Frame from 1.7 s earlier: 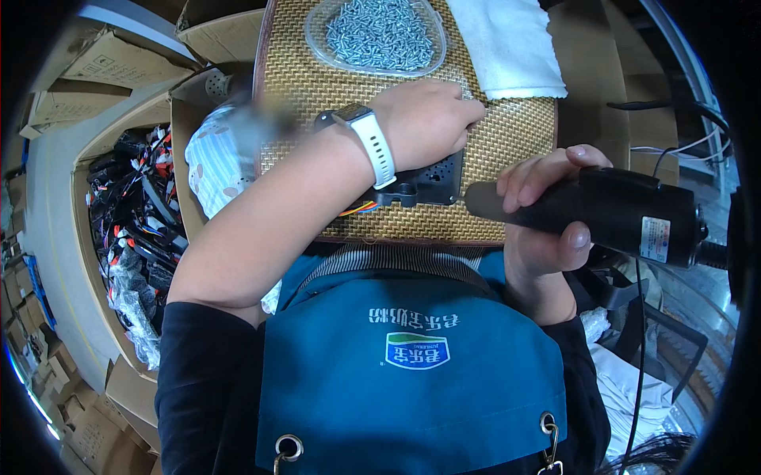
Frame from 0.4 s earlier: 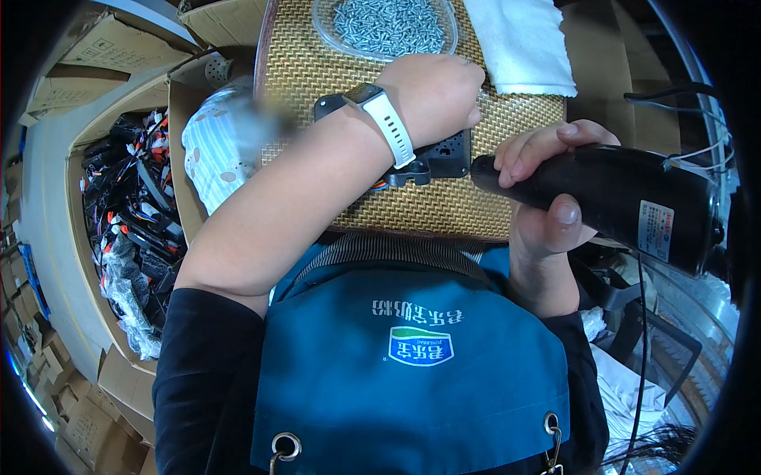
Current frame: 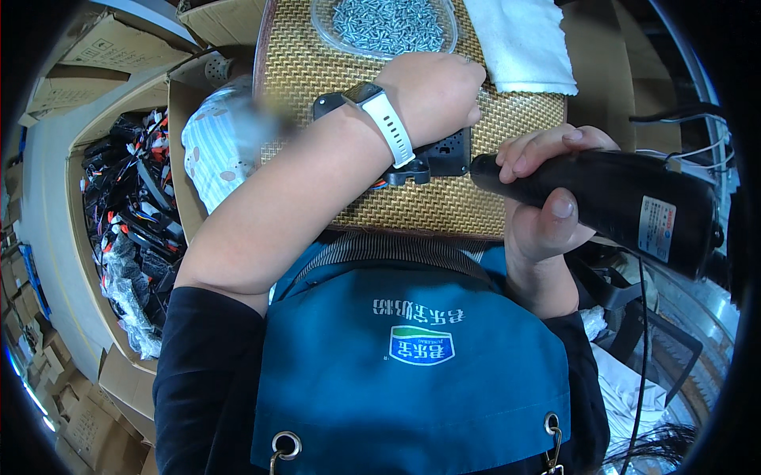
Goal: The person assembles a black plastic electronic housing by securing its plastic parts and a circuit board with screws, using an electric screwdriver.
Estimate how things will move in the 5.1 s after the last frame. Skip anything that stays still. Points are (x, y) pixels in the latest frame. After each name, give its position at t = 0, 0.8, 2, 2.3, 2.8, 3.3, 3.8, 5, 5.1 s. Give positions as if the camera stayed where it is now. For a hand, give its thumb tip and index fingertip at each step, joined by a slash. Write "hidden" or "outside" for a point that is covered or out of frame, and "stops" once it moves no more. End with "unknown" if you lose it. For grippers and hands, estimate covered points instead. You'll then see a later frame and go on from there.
black electric screwdriver: (606, 194) (635, 202) (621, 106) (610, 99) (634, 125) (591, 67) (602, 71) (517, 111) (515, 110)
black plastic housing back cover: (422, 159) (418, 161) (424, 164) (422, 165) (421, 162) (419, 161) (419, 164) (400, 136) (399, 136)
left hand: (469, 99)/(458, 90) (476, 101)/(478, 88) (448, 112)/(465, 94) (456, 111)/(461, 97) (458, 114)/(459, 97) (456, 109)/(456, 96) (456, 112)/(456, 98) (368, 188)/(376, 123) (367, 186)/(374, 123)
right hand: (564, 203)/(569, 112) (666, 265)/(658, 138) (613, 101)/(592, 46) (568, 87)/(569, 38) (618, 106)/(608, 56) (553, 63)/(549, 21) (557, 54)/(563, 24) (536, 80)/(504, 72) (534, 77)/(501, 70)

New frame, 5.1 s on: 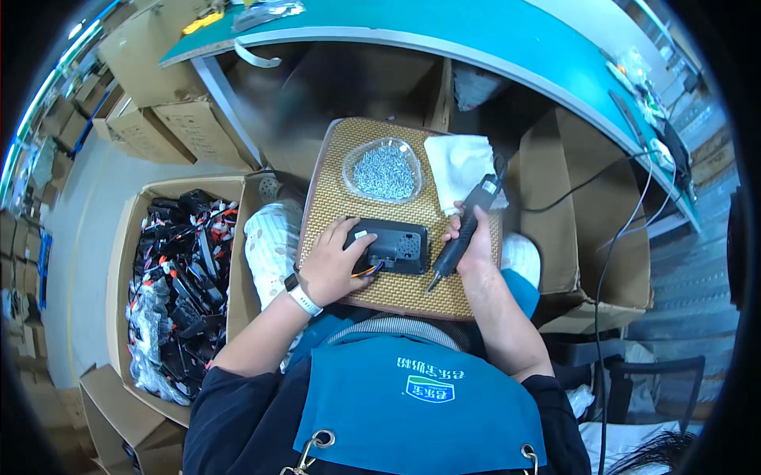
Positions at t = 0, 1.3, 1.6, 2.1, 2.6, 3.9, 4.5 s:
black electric screwdriver: (466, 228) (462, 231) (493, 220) (482, 186) (470, 178) (463, 180) (484, 195)
black plastic housing back cover: (386, 245) (409, 253) (438, 251) stops
left hand: (366, 276)/(372, 235) (387, 284)/(399, 245) (412, 279)/(430, 242) (417, 250)/(412, 214) (419, 249)/(412, 214) (421, 249)/(419, 210) (421, 209)/(418, 206)
right hand: (476, 203)/(456, 202) (457, 225)/(445, 223) (491, 217)/(475, 210) (481, 183)/(479, 151) (462, 179)/(461, 147) (454, 174)/(460, 148) (524, 184)/(499, 152)

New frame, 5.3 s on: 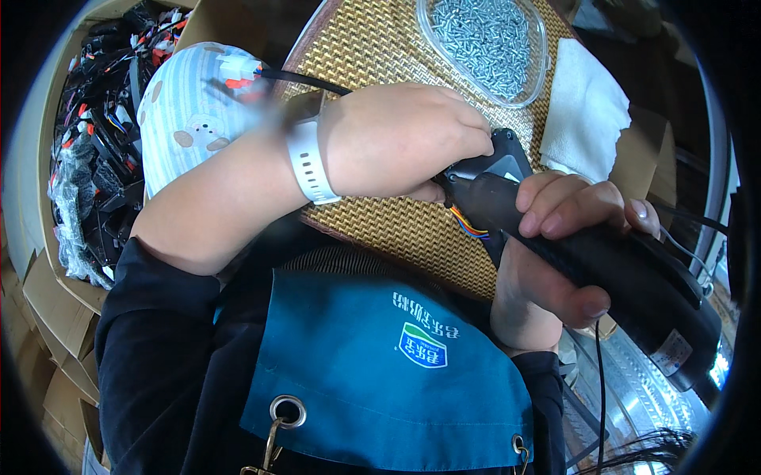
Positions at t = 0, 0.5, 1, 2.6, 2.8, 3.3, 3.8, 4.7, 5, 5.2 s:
black electric screwdriver: (592, 259) (598, 258) (627, 260) (579, 296) (572, 284) (571, 284) (601, 377) (608, 302) (600, 273) (577, 287)
black plastic housing back cover: (497, 170) (500, 169) (505, 196) (564, 218) (560, 198) (571, 192) (618, 314) hidden hidden hidden
black housing panel with circuit board and cable: hidden hidden hidden (567, 315) (567, 315) (565, 293) (556, 265) outside hidden hidden
left hand: (428, 177)/(484, 146) (439, 164)/(488, 142) (452, 180)/(471, 164) (473, 212)/(552, 231) (486, 187)/(530, 137) (467, 247)/(494, 242) (447, 228)/(530, 204) unknown
right hand: (580, 355)/(643, 206) (586, 337)/(634, 203) (651, 348)/(682, 238) (585, 328)/(569, 246) (588, 303)/(567, 238) (588, 301)/(571, 234) (584, 394)/(604, 344) (594, 311)/(606, 301) (577, 295)/(586, 268) (548, 312)/(564, 277)

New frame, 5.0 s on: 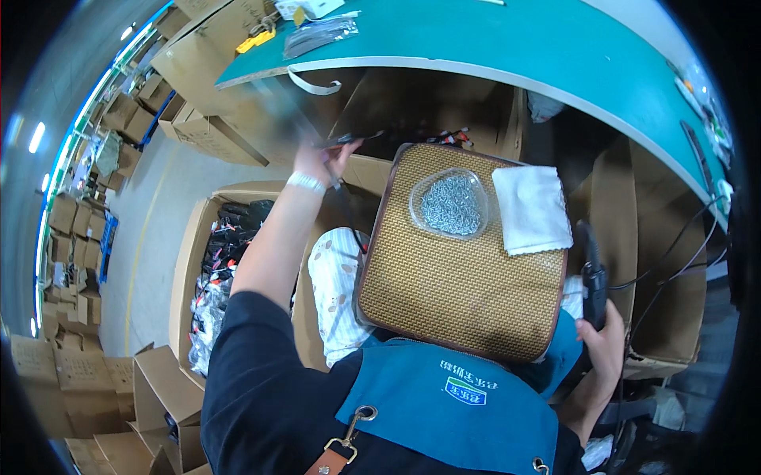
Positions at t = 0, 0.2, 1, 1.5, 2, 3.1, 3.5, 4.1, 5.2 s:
black electric screwdriver: (593, 297) (576, 317) (542, 281) (546, 282) (545, 280) (542, 277) (544, 271) (538, 282) (557, 240)
black housing panel with circuit board and cable: (339, 140) (357, 96) hidden hidden hidden hidden hidden hidden hidden
black plastic housing with cable: hidden hidden hidden hidden (224, 248) (437, 373) (471, 338) (494, 294) (477, 299)
left hand: (307, 126)/(343, 133) (343, 98)/(366, 112) (304, 292)/(288, 281) (277, 260)/(272, 259) (220, 254)/(210, 255) (432, 386)/(445, 387) (471, 331)/(484, 320) (488, 328)/(497, 282) (493, 279)/(495, 261)
right hand: (576, 322)/(586, 302) (556, 344)/(568, 318) (563, 273)/(531, 267) (564, 273)/(532, 266) (562, 270)/(532, 265) (552, 276)/(525, 269) (555, 271)/(524, 263) (547, 275)/(519, 265) (551, 248)/(547, 213)

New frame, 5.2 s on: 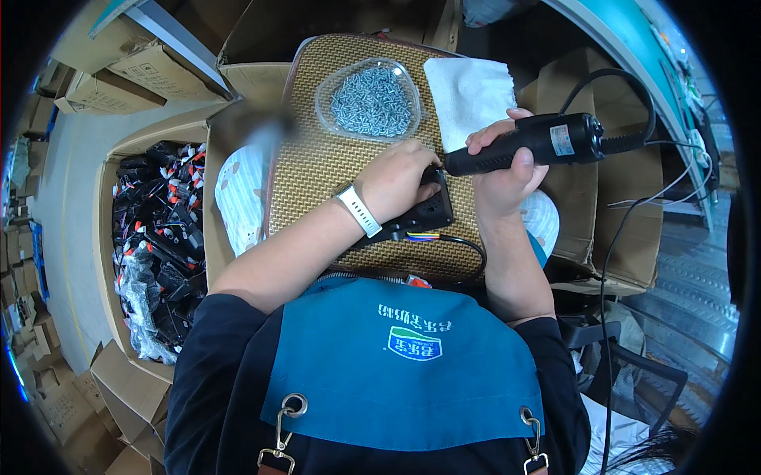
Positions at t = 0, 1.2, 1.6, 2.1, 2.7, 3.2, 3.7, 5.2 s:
black electric screwdriver: (526, 142) (529, 140) (549, 209) (507, 182) (502, 188) (545, 198) (548, 182) (534, 182)
black plastic housing with cable: (416, 214) (413, 212) (402, 213) (400, 194) (389, 201) (406, 198) (410, 190) (409, 200)
left hand: (433, 187)/(434, 165) (438, 174)/(434, 164) (439, 171)/(432, 167) (434, 162)/(428, 155) (412, 97)/(397, 92) (409, 242)/(437, 210) (453, 183)/(458, 175) (442, 195)/(463, 183)
right hand: (522, 152)/(507, 108) (519, 146)/(506, 106) (548, 230)/(539, 174) (528, 164)/(502, 158) (530, 164)/(499, 162) (571, 188)/(539, 165) (543, 197)/(528, 140) (514, 190)/(513, 148)

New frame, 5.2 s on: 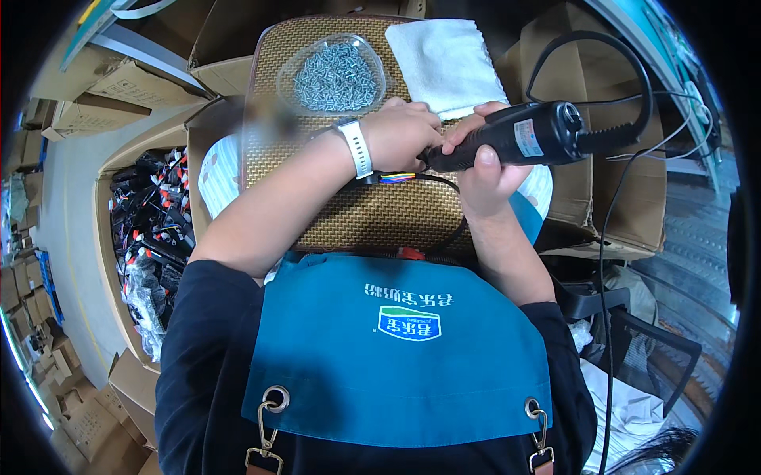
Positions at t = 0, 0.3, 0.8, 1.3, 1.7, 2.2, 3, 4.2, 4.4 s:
black electric screwdriver: (505, 138) (528, 150) (541, 146) (569, 183) (575, 157) (457, 81) (423, 92) (422, 164) (404, 169)
black plastic housing with cable: (386, 173) (382, 175) (379, 200) (354, 174) (357, 171) (428, 171) (423, 176) (410, 158) (407, 159)
left hand: (420, 165)/(441, 149) (414, 171)/(425, 153) (411, 171)/(417, 160) (391, 105)/(389, 93) (337, 223)/(323, 163) (393, 191)/(387, 149) (394, 175)/(384, 137) (381, 194)/(404, 152) (383, 191)/(405, 150)
right hand: (480, 147)/(479, 104) (517, 164)/(507, 108) (588, 198)/(538, 91) (614, 238)/(584, 131) (620, 197)/(576, 97) (450, 94)/(429, 42) (393, 121)/(392, 70) (427, 209)/(387, 125) (408, 227)/(374, 135)

